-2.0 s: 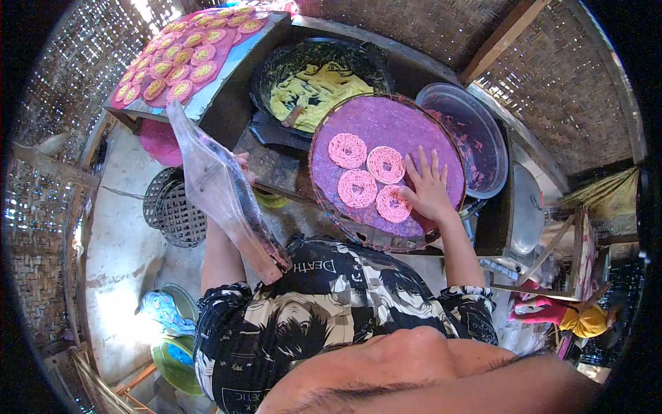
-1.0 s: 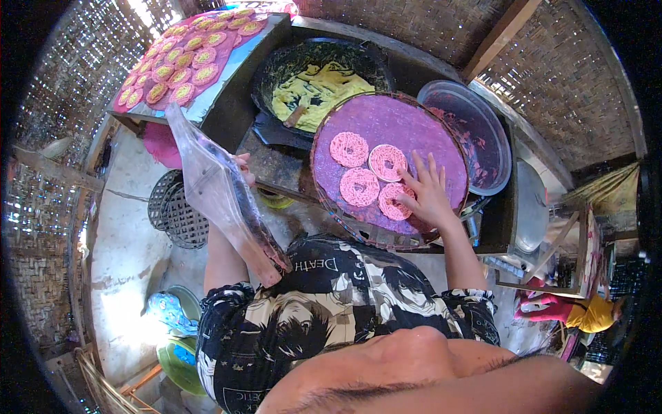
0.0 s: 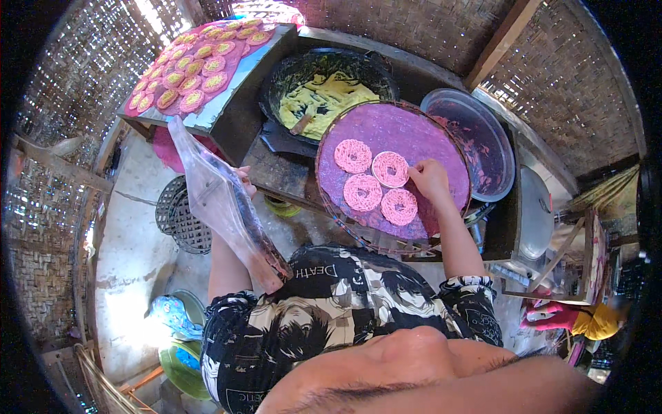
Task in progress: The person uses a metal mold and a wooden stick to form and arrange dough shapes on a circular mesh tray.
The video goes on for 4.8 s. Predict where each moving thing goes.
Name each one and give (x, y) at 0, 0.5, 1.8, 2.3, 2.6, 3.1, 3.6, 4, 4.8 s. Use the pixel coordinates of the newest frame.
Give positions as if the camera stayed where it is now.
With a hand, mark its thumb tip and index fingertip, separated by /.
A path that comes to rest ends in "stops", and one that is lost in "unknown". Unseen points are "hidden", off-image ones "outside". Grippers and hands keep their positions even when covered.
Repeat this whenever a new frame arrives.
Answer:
wooden press handle with metal mold cylinder: (242, 205) (241, 209) (223, 219) (237, 205) (237, 204) (248, 198) (255, 197) (254, 194) (248, 191)
wooden press handle with white plunger: (217, 201) (217, 206) (202, 213) (215, 198) (215, 197) (224, 192) (231, 191) (231, 187) (225, 187)
white ring mold: (391, 169) (391, 169) (437, 196) (410, 203) stops
left hand: (226, 179)/(241, 169) (221, 183)/(237, 173) (210, 186)/(229, 178) (222, 184)/(240, 170) (224, 182)/(241, 171) (235, 178)/(254, 171) (248, 174)/(266, 168) (248, 173)/(265, 167) (245, 172)/(258, 160)
right hand: (411, 170)/(417, 172) (412, 170)/(419, 170) (455, 201)/(458, 202) (460, 212)/(459, 211) (461, 232)/(458, 221) (445, 253)/(447, 244) (423, 252)/(429, 243) (408, 252)/(415, 247) (423, 236)/(408, 220)

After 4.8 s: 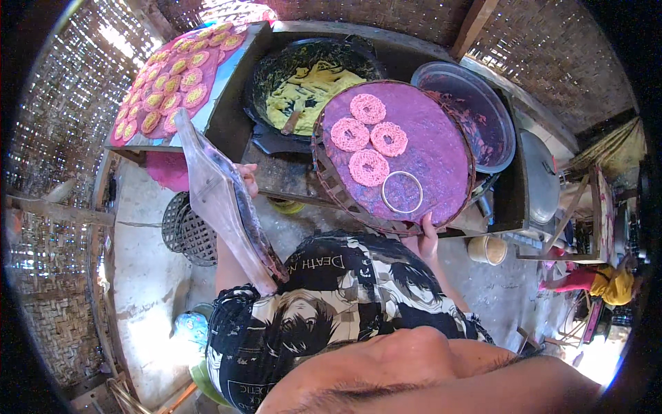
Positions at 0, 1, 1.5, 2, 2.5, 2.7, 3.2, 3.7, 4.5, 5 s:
wooden press handle with metal mold cylinder: (242, 199) (437, 138) (416, 145) (277, 109) (175, 266) (152, 301) (161, 359) (173, 376) (205, 271) (197, 252)
wooden press handle with white plunger: (218, 199) (455, 137) (493, 185) (422, 76) (169, 212) (134, 250) (128, 293) (134, 306) (187, 225) (175, 209)
round bamboo tray with purple mesh: (394, 155) (387, 143) stops
wooden stick coated in pink dough: hidden hidden hidden hidden (442, 148) (422, 155) (438, 99) (409, 123) (412, 123) (406, 135)
left hand: (235, 180)/(246, 165) (411, 147)/(410, 138) (371, 159)/(380, 141) (275, 73)/(299, 48) (159, 249)/(156, 222) (143, 290)/(136, 266) (141, 335)/(131, 305) (152, 345)/(139, 320) (189, 251)/(178, 219) (183, 228)/(179, 200)
right hand: (429, 213)/(411, 200) (443, 104)/(448, 90) (497, 171)/(524, 131) (476, 95)/(477, 80) (439, 121)/(439, 123) (420, 156)/(426, 163) (445, 110)/(442, 107) (414, 122)/(416, 125) (422, 126)/(419, 124) (411, 136)/(418, 141)

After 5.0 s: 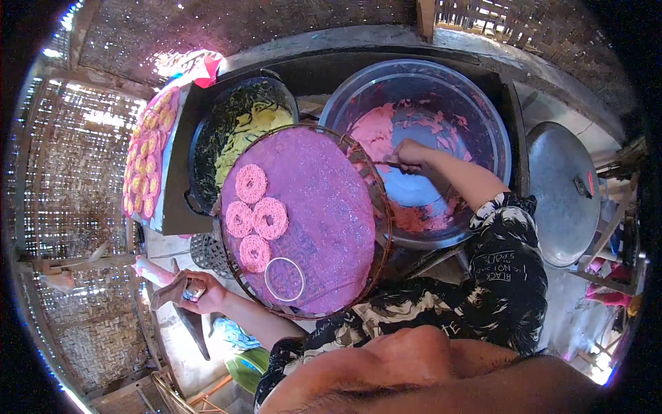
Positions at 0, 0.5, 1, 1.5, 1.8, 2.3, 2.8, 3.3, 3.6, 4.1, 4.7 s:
wooden press handle with metal mold cylinder: (191, 317) (190, 324) (219, 296) (222, 323) (224, 296) (219, 294) (214, 298) (211, 307) (212, 314) (205, 297) (199, 288)
wooden press handle with white plunger: (171, 290) (175, 289) (239, 288) (251, 325) (247, 318) (241, 308) (237, 299) (242, 321) (245, 335) (240, 307) (225, 290)
wooden stick coated in pink dough: (385, 162) (407, 129) (288, 270) (201, 361) (199, 359) (189, 405) (197, 387) (198, 368) (200, 367) (189, 394) (179, 337)
left hand: (178, 303)/(173, 282) (175, 312)/(168, 290) (212, 296)/(197, 276) (230, 323)/(205, 297) (229, 298)/(203, 278) (212, 294)/(201, 283) (210, 297)/(204, 286) (212, 310)/(198, 297) (214, 317)/(197, 305) (202, 298)/(198, 287) (194, 293)/(183, 281)
right hand: (392, 161)/(401, 167) (418, 132)/(419, 139) (325, 251)/(333, 255) (225, 319)/(213, 297) (227, 323)/(205, 314) (203, 352)/(191, 355) (216, 344)/(203, 345) (217, 331)/(210, 323) (208, 333)/(212, 318) (199, 347)/(189, 350) (211, 300)/(206, 293)

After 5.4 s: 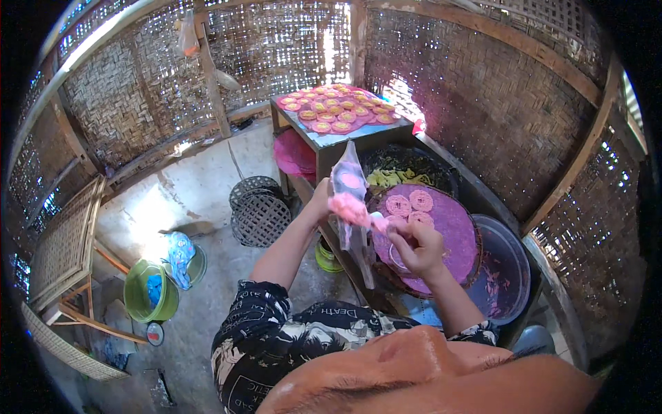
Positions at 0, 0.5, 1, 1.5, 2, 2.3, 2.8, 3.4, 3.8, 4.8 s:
wooden press handle with metal mold cylinder: (349, 186) (360, 189) (309, 188) (356, 191) (401, 246) (410, 245) (409, 229) (423, 248) (416, 252) (416, 246)
wooden press handle with white plunger: (362, 236) (366, 240) (341, 239) (400, 260) (477, 248) (450, 243) (439, 230) (450, 235) (440, 242) (434, 243)
wooden stick coated in pink dough: (381, 224) (425, 218) (510, 262) (490, 283) stops
left hand: (355, 190)/(358, 185) (375, 197)/(381, 188) (335, 198)/(333, 182) (375, 226)/(385, 204) (409, 265)/(409, 247) (415, 277)/(415, 258) (415, 262)/(423, 235) (401, 166)/(430, 174) (393, 175)/(419, 179) (393, 169)/(417, 177)
right hand: (399, 235)/(403, 229) (426, 227)/(427, 223) (509, 266)/(512, 266) (460, 253)/(395, 252) (474, 262)/(480, 220) (430, 301)/(451, 255) (444, 275)/(435, 264) (475, 255)/(445, 287) (460, 257)/(443, 283) (451, 268)/(445, 285)

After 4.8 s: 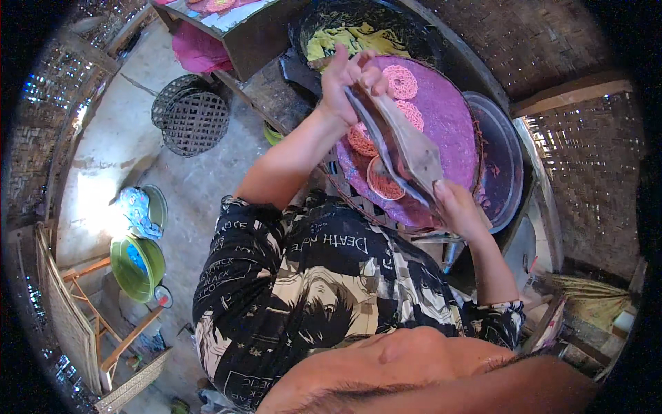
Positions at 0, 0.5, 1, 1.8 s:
wooden press handle with metal mold cylinder: (388, 157) (356, 97) (282, 151) (292, 150)
wooden press handle with white plunger: (415, 153) (386, 120) (250, 135) (258, 139)
left hand: (333, 42)/(376, 51) (378, 139)/(380, 110) (265, 111)/(294, 102) (271, 114)/(296, 100)
right hand: (438, 183)/(429, 196) (431, 171)/(415, 165) (416, 177)/(418, 179) (424, 177)/(426, 177)

